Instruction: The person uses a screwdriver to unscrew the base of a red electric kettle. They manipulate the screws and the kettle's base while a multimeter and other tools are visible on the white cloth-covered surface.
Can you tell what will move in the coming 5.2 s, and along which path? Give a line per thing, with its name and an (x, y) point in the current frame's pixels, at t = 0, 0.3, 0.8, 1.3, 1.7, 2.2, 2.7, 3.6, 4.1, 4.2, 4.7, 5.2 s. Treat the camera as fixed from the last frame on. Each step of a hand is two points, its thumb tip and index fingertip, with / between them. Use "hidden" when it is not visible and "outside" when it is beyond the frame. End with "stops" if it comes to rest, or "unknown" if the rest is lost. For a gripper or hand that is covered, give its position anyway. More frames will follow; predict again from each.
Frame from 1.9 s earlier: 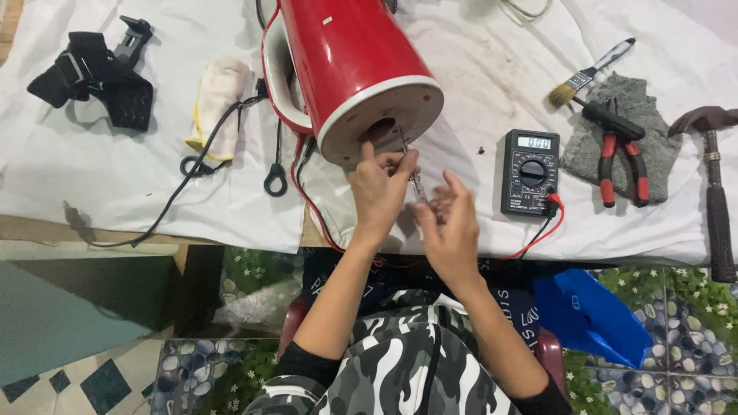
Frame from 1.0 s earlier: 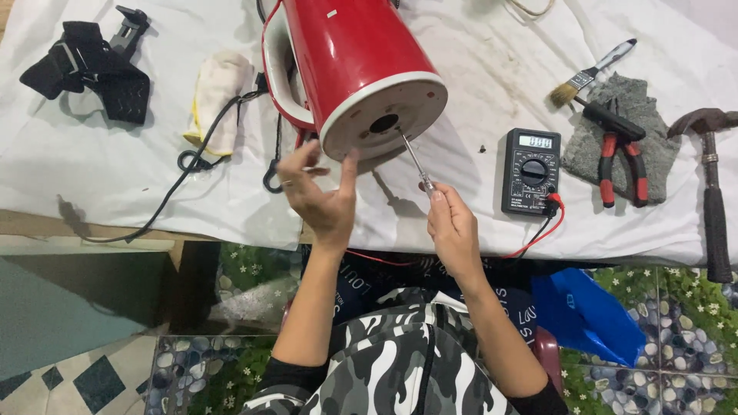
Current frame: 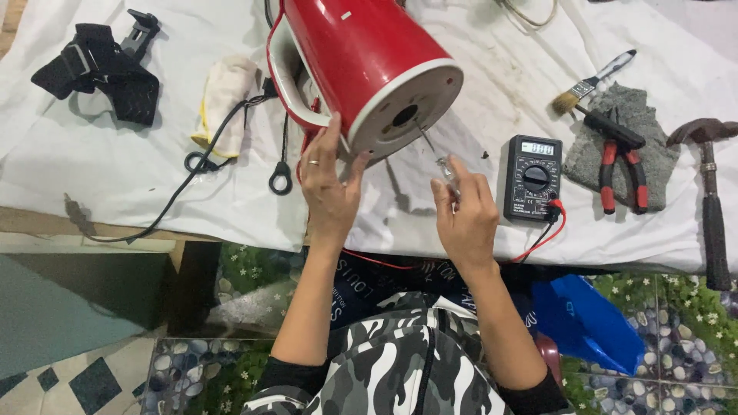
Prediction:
clear-handled screwdriver: (442, 164) (454, 154) (452, 144) (458, 150) (457, 144) (457, 147) (462, 144) (449, 138) (453, 147) (455, 146) (455, 135) (457, 143)
left hand: (368, 152)/(337, 117) (403, 171)/(391, 165) (451, 130)/(448, 141) (414, 158)/(408, 154) (389, 123)/(362, 72) (389, 124)/(362, 73) (389, 124)/(363, 72) (464, 116)/(446, 126) (437, 123)/(446, 124) (429, 143)/(429, 147) (392, 125)/(360, 67) (391, 124)/(361, 66)
right hand: (440, 178)/(449, 160) (460, 163)/(458, 158) (463, 164)/(456, 151) (471, 164)/(468, 152) (472, 162)/(469, 149) (462, 158)/(463, 147) (455, 155)/(464, 135) (463, 149)/(458, 156) (463, 163)/(462, 158) (463, 160)/(466, 152) (467, 146)/(465, 143) (458, 154)/(463, 149)

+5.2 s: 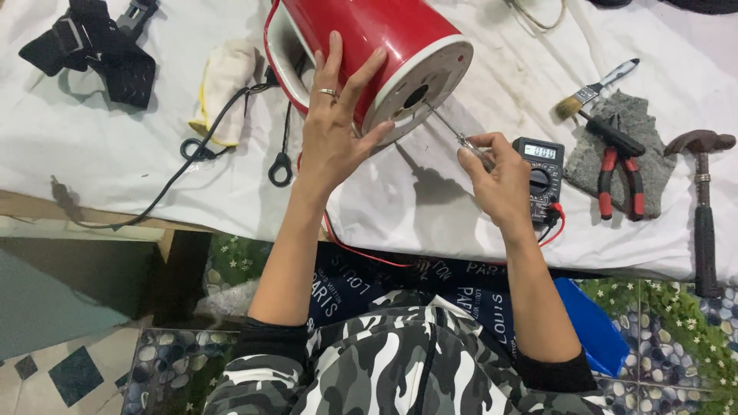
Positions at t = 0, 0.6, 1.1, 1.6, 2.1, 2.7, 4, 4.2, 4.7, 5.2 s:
left hand: (399, 118)/(373, 57) (399, 122)/(358, 72) (461, 112)/(459, 128) (451, 109)/(458, 112) (452, 110)/(459, 103) (453, 115)/(453, 104) (450, 106)/(447, 107) stops
right hand: (463, 152)/(467, 147) (453, 145)/(468, 135) (464, 148)/(460, 142) (476, 155)/(479, 146) (483, 155)/(483, 146) (481, 159)/(482, 150) (478, 155)/(478, 148) (457, 162)/(497, 133) (468, 158)/(485, 138) (472, 152)/(480, 140)

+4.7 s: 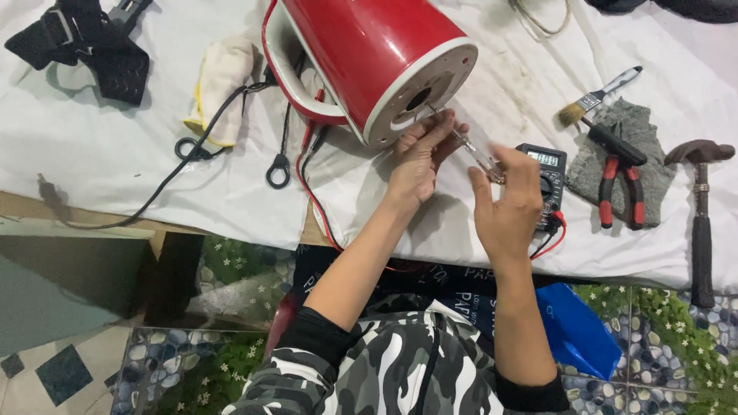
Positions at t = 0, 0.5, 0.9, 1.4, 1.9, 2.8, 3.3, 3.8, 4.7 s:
red electric kettle: (372, 51) (372, 51) (372, 51) (372, 51) (372, 51) (372, 51) (372, 51) (374, 49) (402, 48)
clear-handled screwdriver: (466, 143) (467, 143) (472, 138) (468, 143) (468, 143) (470, 140) (468, 140) (504, 158) (480, 160)
left hand: (453, 114)/(451, 112) (454, 114)/(449, 112) (448, 107)/(452, 105) (452, 118)/(454, 111) (451, 115)/(455, 104) (455, 112)/(452, 113) (449, 110)/(449, 107) (444, 152)/(421, 103) (426, 142)/(408, 114)
right hand: (472, 167)/(490, 147) (476, 160)/(485, 149) (494, 157)/(495, 146) (490, 158)/(485, 155) (490, 158)/(486, 154) (472, 165)/(505, 138) (466, 162)/(499, 141) (527, 173)/(525, 168) (506, 175)/(499, 169)

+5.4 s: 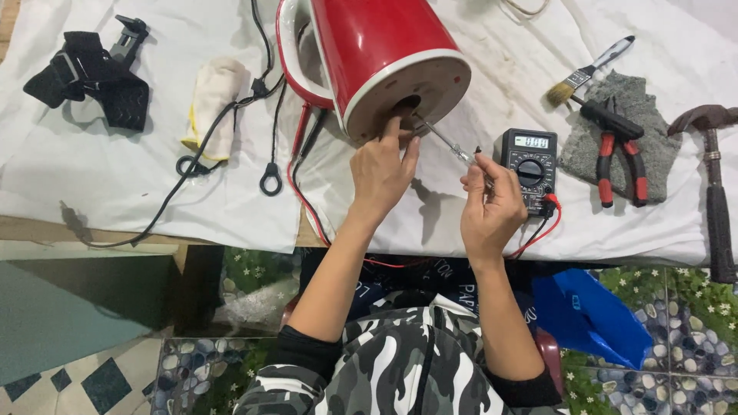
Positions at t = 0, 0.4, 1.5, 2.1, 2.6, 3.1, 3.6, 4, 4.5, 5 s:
clear-handled screwdriver: (458, 151) (456, 154) (434, 163) (426, 171) (430, 169) (428, 167) (438, 152) (428, 154) (428, 158) (432, 154)
left hand: (417, 141)/(399, 118) (416, 140)/(409, 127) (430, 135)/(407, 135) (391, 145)/(372, 125) (358, 126)/(346, 73) (360, 123)/(350, 70) (368, 125)/(334, 82) (436, 132)/(434, 137) (426, 123)/(431, 129) (429, 122)/(433, 126)
right hand: (479, 167)/(479, 158) (476, 169)/(474, 161) (439, 183)/(438, 180) (432, 188)/(425, 182) (435, 183)/(428, 181) (434, 180)/(424, 175) (447, 166)/(443, 154) (430, 168)/(429, 154) (431, 184)/(437, 172) (445, 178)/(445, 168)

